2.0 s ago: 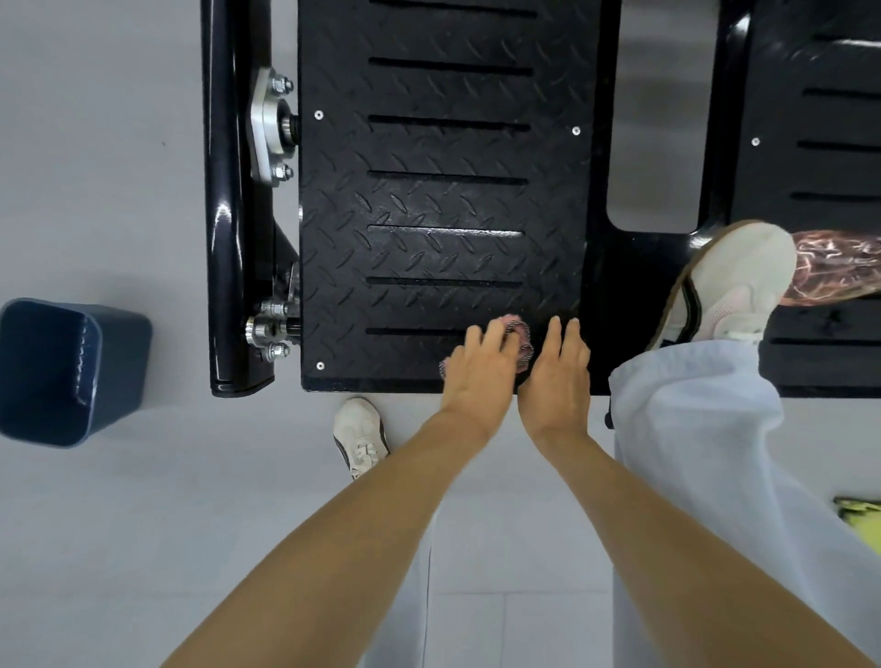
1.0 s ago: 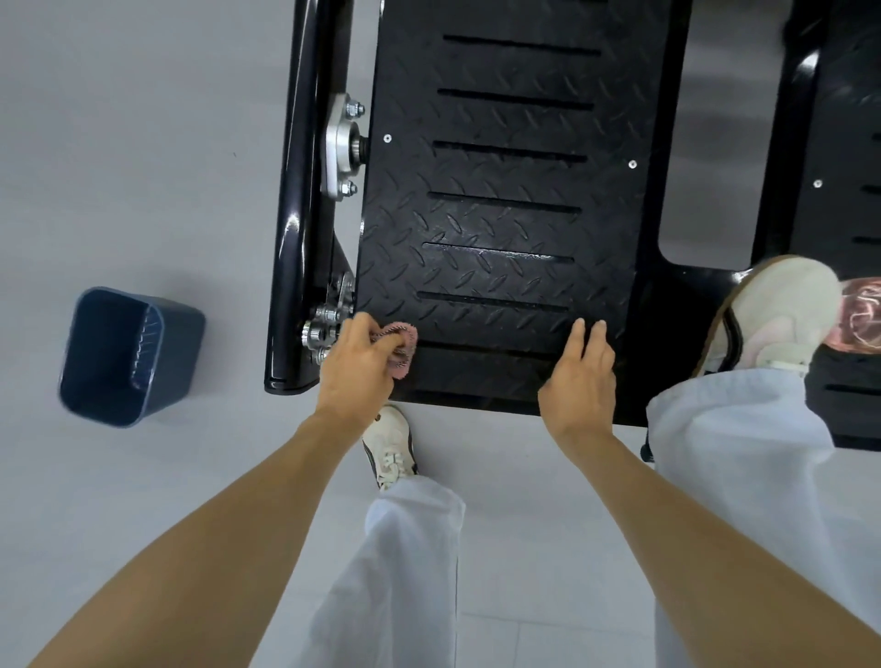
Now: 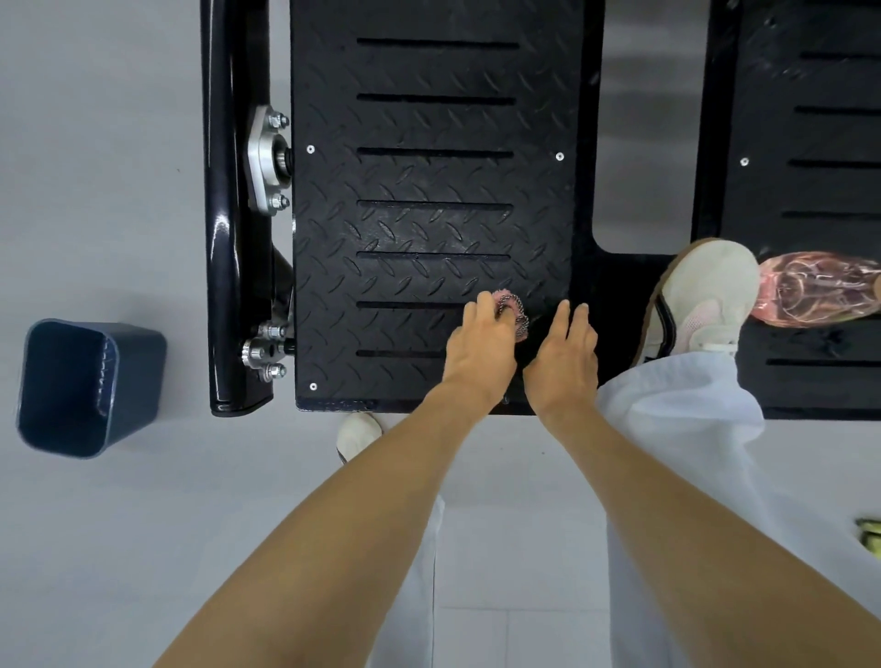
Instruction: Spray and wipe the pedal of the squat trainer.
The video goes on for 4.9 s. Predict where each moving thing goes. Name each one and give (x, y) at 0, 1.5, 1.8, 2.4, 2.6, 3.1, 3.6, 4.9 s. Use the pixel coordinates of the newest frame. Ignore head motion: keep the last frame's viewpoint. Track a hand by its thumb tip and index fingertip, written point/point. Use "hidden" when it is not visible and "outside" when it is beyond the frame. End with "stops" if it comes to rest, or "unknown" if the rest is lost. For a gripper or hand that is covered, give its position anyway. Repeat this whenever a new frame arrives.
pink cleaning cloth: (508, 313) (369, 259) (454, 261) (463, 262) (402, 261) (340, 208) (451, 208) (353, 146)
left hand: (494, 343)/(504, 305) (357, 295)/(359, 255) (442, 291)/(446, 247) (433, 274)/(462, 240) (373, 283)/(401, 241) (307, 242)/(324, 207) (436, 236)/(439, 194) (326, 169)/(341, 132)
right hand: (537, 361)/(573, 297) (506, 311)/(536, 248) (512, 312)/(551, 244) (504, 327)/(532, 262) (486, 332)/(509, 267) (487, 300)/(513, 237) (496, 270)/(522, 216) (496, 216)/(515, 154)

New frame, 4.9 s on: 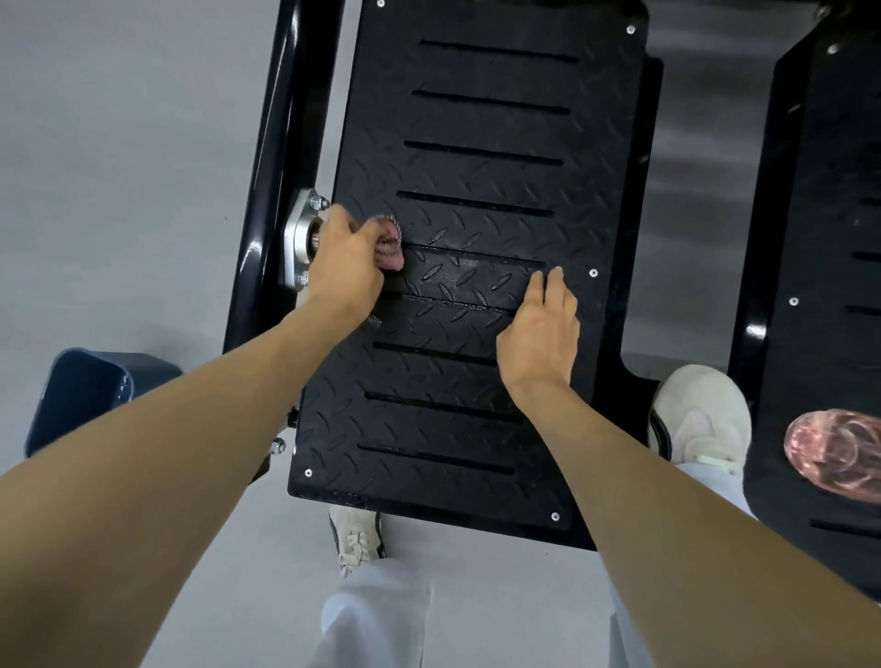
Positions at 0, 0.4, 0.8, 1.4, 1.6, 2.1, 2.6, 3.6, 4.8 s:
pink cleaning cloth: (385, 242) (470, 261) (545, 268) (389, 250) (411, 200) (533, 216) (492, 213) (474, 156) (405, 93)
left hand: (355, 263)/(376, 228) (447, 289)/(460, 242) (514, 272)/(544, 245) (354, 262)/(387, 231) (376, 218)/(398, 187) (508, 235)/(535, 200) (454, 221)/(493, 190) (451, 178)/(460, 140) (378, 112)/(392, 77)
right hand: (520, 327)/(546, 268) (528, 320)/(565, 264) (547, 329)/(587, 274) (541, 298)/(578, 258) (542, 266)/(588, 231) (544, 261)/(586, 212) (547, 251)/(584, 211) (541, 214)/(580, 166) (547, 198)/(566, 186)

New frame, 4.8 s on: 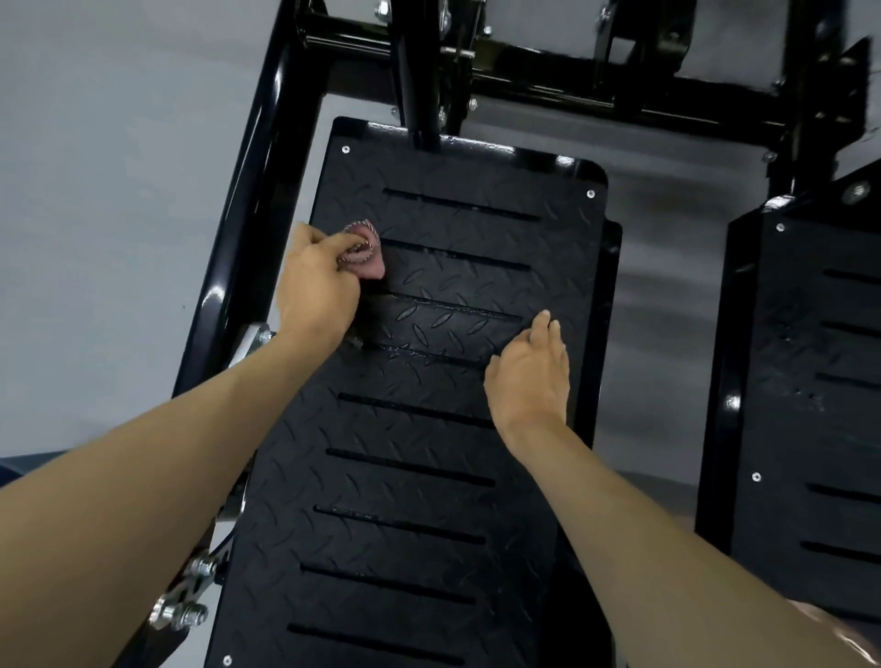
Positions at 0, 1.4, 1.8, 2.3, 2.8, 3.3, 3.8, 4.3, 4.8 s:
pink cleaning cloth: (362, 249) (376, 248) (400, 195) (544, 224) (420, 208) (500, 172) (601, 178) (451, 150) (346, 132)
left hand: (332, 270)/(349, 232) (351, 259)/(375, 226) (397, 221)/(384, 195) (520, 249)/(537, 209) (385, 228)/(416, 183) (475, 214)/(482, 162) (568, 190)/(583, 149) (413, 179)/(426, 125) (315, 168)/(323, 136)
right hand: (506, 357)/(527, 340) (516, 351)/(525, 335) (523, 343)/(521, 345) (520, 339)/(523, 339) (522, 346)/(523, 338) (539, 323)/(574, 270) (525, 324)/(575, 273) (482, 314)/(544, 266) (473, 312)/(521, 271)

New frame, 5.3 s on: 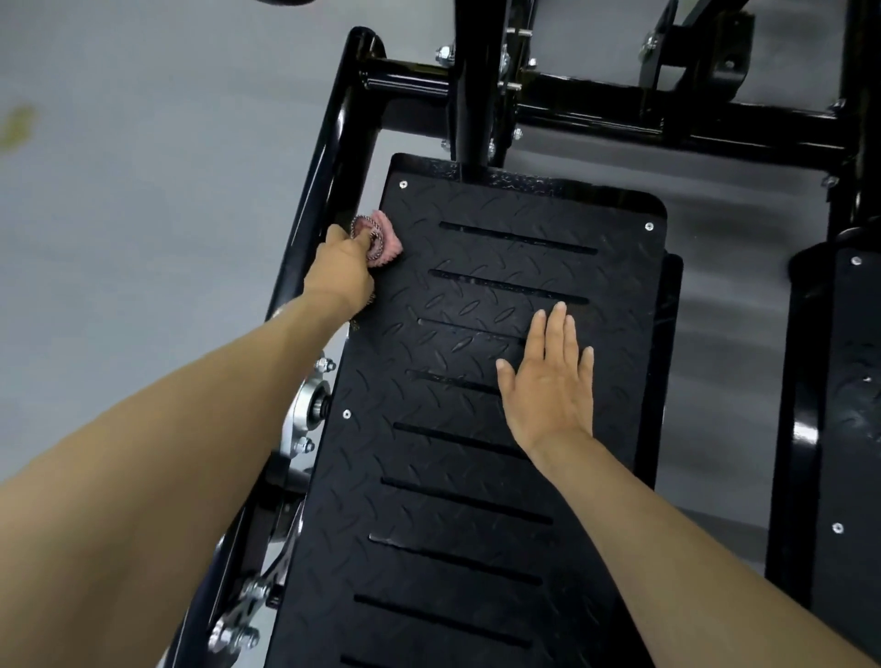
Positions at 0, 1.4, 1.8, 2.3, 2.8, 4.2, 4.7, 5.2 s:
pink cleaning cloth: (377, 238) (291, 588) (281, 642) outside outside outside outside (646, 539)
left hand: (351, 272)/(362, 239) (256, 629)/(278, 558) outside/(267, 604) outside/(254, 656) outside outside outside (606, 550)/(652, 512)
right hand: (507, 354)/(549, 307) outside/(418, 605) outside/(422, 616) outside/(423, 615) outside outside outside (649, 625)/(692, 576)

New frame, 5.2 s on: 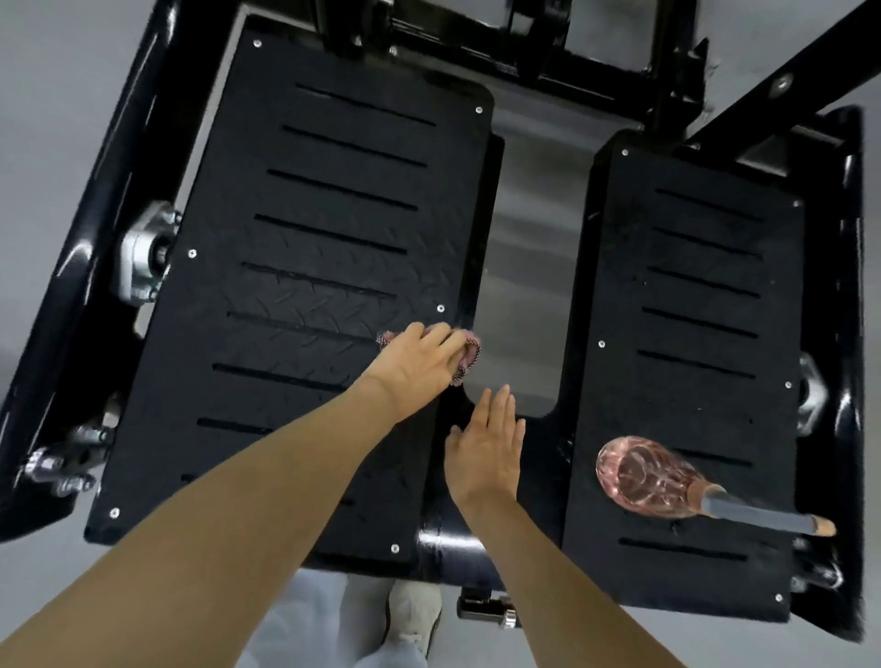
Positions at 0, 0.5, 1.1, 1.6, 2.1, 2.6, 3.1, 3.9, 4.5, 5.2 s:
pink cleaning cloth: (461, 354) (478, 263) (494, 179) (505, 133) (484, 204) (463, 316) (470, 469) (565, 486) (549, 539) (532, 542)
left hand: (430, 366)/(466, 332) (448, 270)/(482, 243) (464, 181)/(496, 157) (473, 146)/(497, 113) (450, 228)/(486, 191) (433, 342)/(447, 324) (449, 503)/(469, 458) (525, 512)/(575, 465) (517, 590)/(548, 534) (505, 606)/(519, 538)
right hand: (462, 421)/(497, 383) (453, 304)/(469, 315) (451, 288)/(480, 310) (450, 290)/(473, 317) (454, 293)/(477, 315) (476, 419)/(505, 396) (496, 539)/(517, 499) (587, 580)/(605, 529) (588, 602)/(615, 543) (566, 628)/(584, 560)

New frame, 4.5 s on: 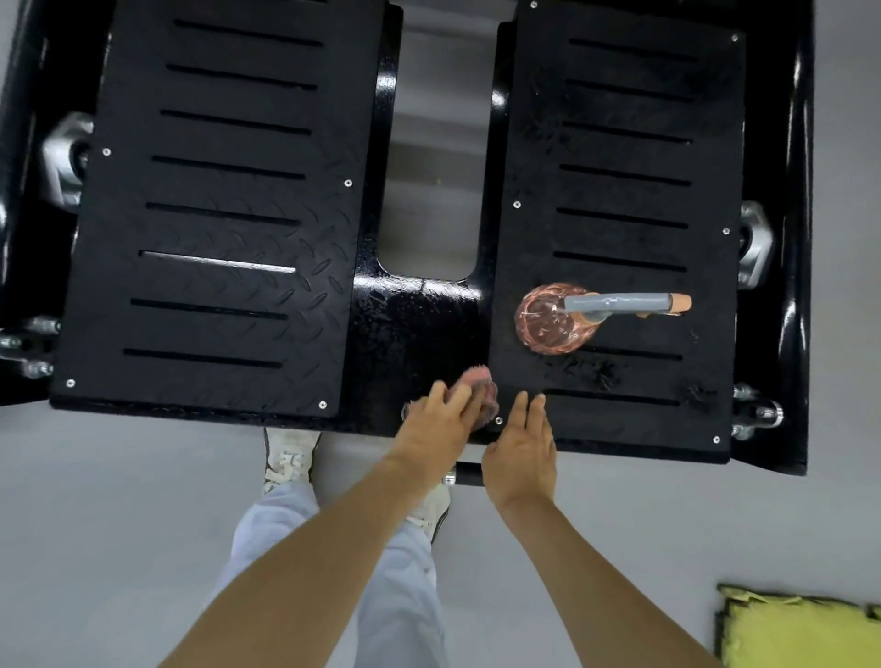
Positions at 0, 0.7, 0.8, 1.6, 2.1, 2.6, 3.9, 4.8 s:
pink cleaning cloth: (476, 394) (459, 397) (453, 412) (477, 381) (525, 455) (600, 448) (670, 455) (708, 526)
pink spray bottle with grey nozzle: (563, 315) (563, 315) (563, 315) (563, 315) (563, 315) (569, 315) (736, 342) (646, 502)
left hand: (445, 440)/(476, 390) (434, 454)/(448, 396) (415, 485)/(436, 431) (453, 411)/(485, 357) (531, 457)/(530, 408) (601, 323)/(598, 287) (798, 287)/(809, 271) (712, 455)/(688, 433)
right hand: (506, 438)/(533, 387) (484, 462)/(505, 406) (487, 461)/(508, 408) (522, 475)/(536, 425) (524, 415)/(510, 436) (619, 409)/(650, 408) (675, 369)/(647, 385) (723, 465)/(704, 474)

